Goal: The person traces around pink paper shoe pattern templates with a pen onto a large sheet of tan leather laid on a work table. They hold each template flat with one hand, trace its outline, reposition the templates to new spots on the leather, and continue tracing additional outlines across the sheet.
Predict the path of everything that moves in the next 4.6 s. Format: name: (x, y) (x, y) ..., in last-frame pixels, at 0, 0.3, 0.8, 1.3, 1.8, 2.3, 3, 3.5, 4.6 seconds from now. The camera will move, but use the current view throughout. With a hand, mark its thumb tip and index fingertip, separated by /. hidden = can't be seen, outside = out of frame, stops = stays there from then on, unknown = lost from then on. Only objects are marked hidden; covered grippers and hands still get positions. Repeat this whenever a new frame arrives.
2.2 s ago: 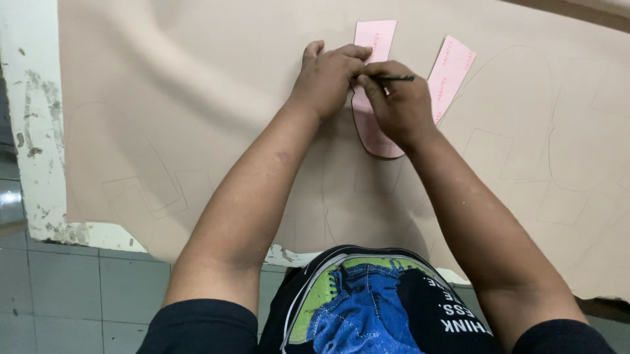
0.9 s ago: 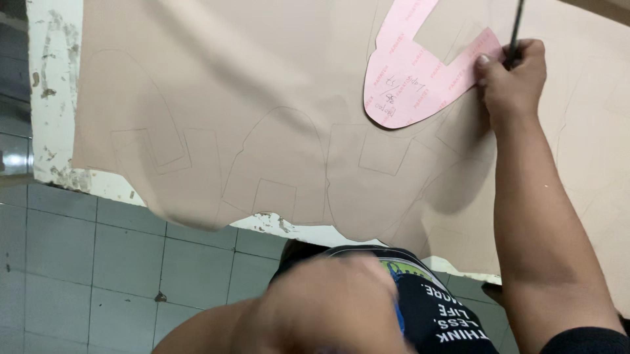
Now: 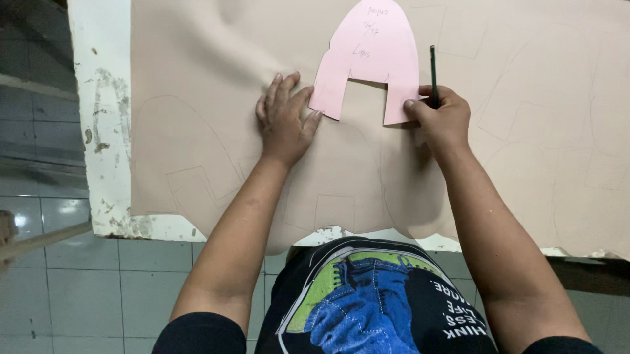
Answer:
pink paper shoe pattern: (370, 57) (365, 60) (366, 62) (361, 66) (362, 69) (364, 71) (362, 76) stops
dark green pen: (434, 81) (422, 83) (420, 116) (407, 127) (413, 125) (413, 128) (409, 133) stops
left hand: (317, 115)/(310, 92) (311, 117)/(308, 94) (309, 120)/(306, 97) (304, 124)/(302, 106) (305, 126)/(304, 107) (305, 127)/(306, 108) (304, 127)/(303, 108) stops
right hand: (411, 104)/(417, 96) (406, 108)/(416, 100) (412, 131)/(414, 117) (406, 134)/(408, 117) (411, 134)/(411, 117) (410, 136)/(412, 121) (407, 141)/(408, 125) stops

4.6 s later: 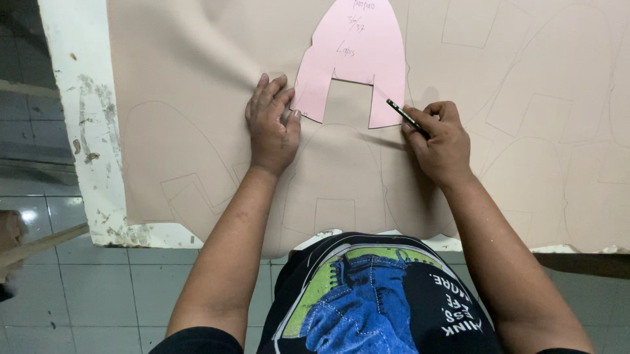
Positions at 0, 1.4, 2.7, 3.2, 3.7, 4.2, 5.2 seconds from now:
pink paper shoe pattern: (354, 57) (358, 55) (369, 55) stops
dark green pen: (408, 118) (402, 117) (323, 30) outside (473, 29) (464, 140) (404, 80)
left hand: (294, 115)/(294, 93) (307, 114)/(313, 104) (403, 126)/(387, 84) (404, 126)/(387, 85) (402, 130)/(386, 91) (386, 122)/(382, 85) (367, 43)/(368, 37)
right hand: (406, 127)/(406, 108) (407, 128)/(406, 111) (314, 54)/(323, 51) outside (446, 30)/(450, 30) (438, 136)/(443, 131) (380, 84)/(384, 80)

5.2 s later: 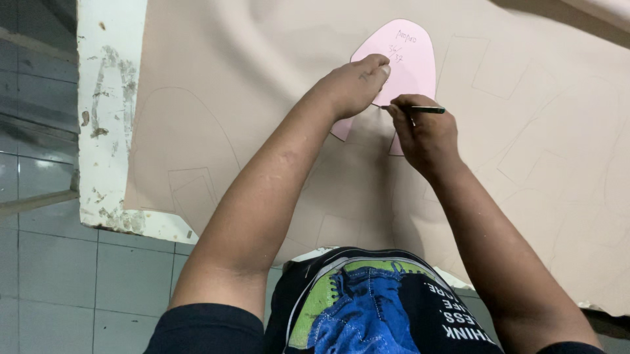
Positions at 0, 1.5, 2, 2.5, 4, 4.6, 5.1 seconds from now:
pink paper shoe pattern: (396, 81) (387, 79) (412, 80) (352, 110) (270, 103) (264, 100) (263, 100)
dark green pen: (413, 108) (419, 107) (463, 93) (473, 80) (320, 23) (306, 27) (308, 17)
left hand: (385, 68)/(385, 62) (327, 165)/(334, 138) (215, 195)/(193, 167) (214, 197)/(191, 167) (250, 147)/(219, 107) stops
right hand: (391, 107)/(395, 104) (396, 129)/(439, 104) (426, 123)/(464, 110) (427, 106)/(419, 100) (312, 55)/(320, 52) (305, 57)/(318, 49) (308, 51)/(307, 15)

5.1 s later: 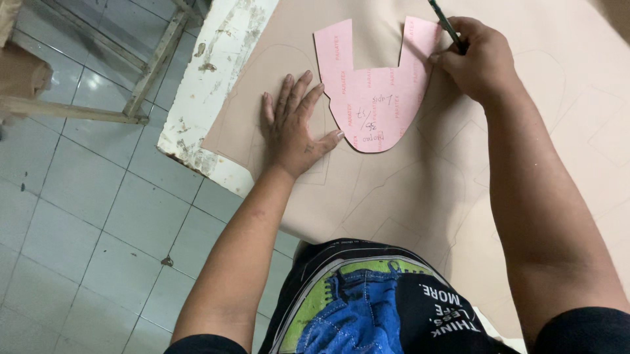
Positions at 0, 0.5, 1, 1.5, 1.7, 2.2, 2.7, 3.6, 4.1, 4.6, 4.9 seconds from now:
dark green pen: (447, 25) (447, 26) (451, 24) (450, 29) (451, 27) (455, 27) (458, 28) (460, 29) (449, 33) (441, 41) outside
left hand: (340, 137)/(322, 85) (344, 142)/(322, 83) (345, 141)/(323, 84) (343, 142)/(331, 91) (344, 142)/(333, 93) (341, 141)/(326, 87) (334, 136)/(328, 89) (345, 138)/(327, 86) (341, 135)/(327, 87) (373, 101)/(373, 60) (282, 75)/(254, 46)
right hand: (432, 58)/(445, 23) (431, 63)/(449, 26) (431, 65)/(448, 28) (430, 67)/(453, 31) (431, 67)/(453, 31) (435, 69)/(451, 37) (438, 70)/(449, 37) (440, 67)/(450, 32) (437, 67)/(449, 29) (442, 61)/(450, 25) (507, 18)/outside

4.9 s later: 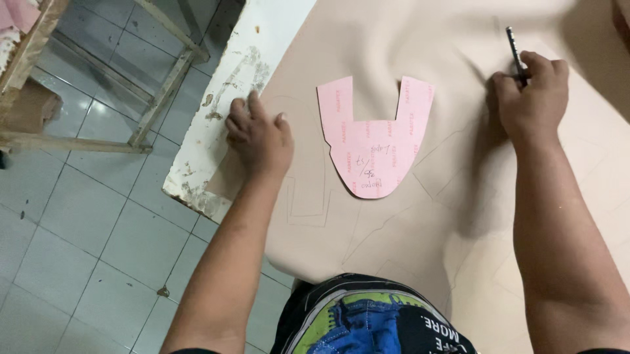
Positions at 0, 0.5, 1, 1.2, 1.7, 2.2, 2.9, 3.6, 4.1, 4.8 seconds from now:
dark green pen: (516, 55) (547, 28) (398, 61) (425, 20) (494, 137) outside (450, 271) (409, 199) (405, 203) (399, 202)
large tan leather sheet: (507, 206) (505, 205) (502, 220) stops
left hand: (282, 119)/(256, 93) (258, 130)/(241, 116) (365, 171)/(365, 134) (365, 172)/(359, 129) (358, 166)/(343, 125) (349, 165)/(339, 127) (303, 172)/(309, 136) (325, 131)/(324, 92) (322, 125)/(327, 91) (325, 125)/(330, 87)
right hand: (496, 70)/(520, 48) (530, 39)/(556, 19) (397, 68)/(398, 35) (417, 35)/(421, 8) (567, 216)/(549, 197) (629, 319)/(624, 286) (438, 273)/(462, 262) (384, 209)/(408, 194) (379, 210)/(405, 195) (377, 207)/(402, 192)

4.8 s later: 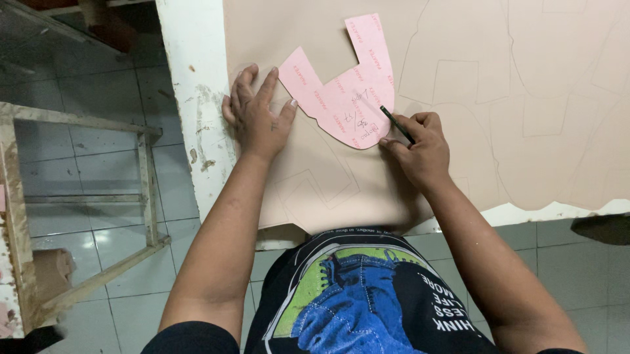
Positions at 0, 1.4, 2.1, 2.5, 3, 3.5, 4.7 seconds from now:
left hand: (294, 107)/(276, 73) (294, 108)/(273, 75) (296, 106)/(272, 75) (278, 106)/(271, 76) (298, 161)/(287, 127) (256, 204)/(250, 180) (243, 186)/(243, 170)

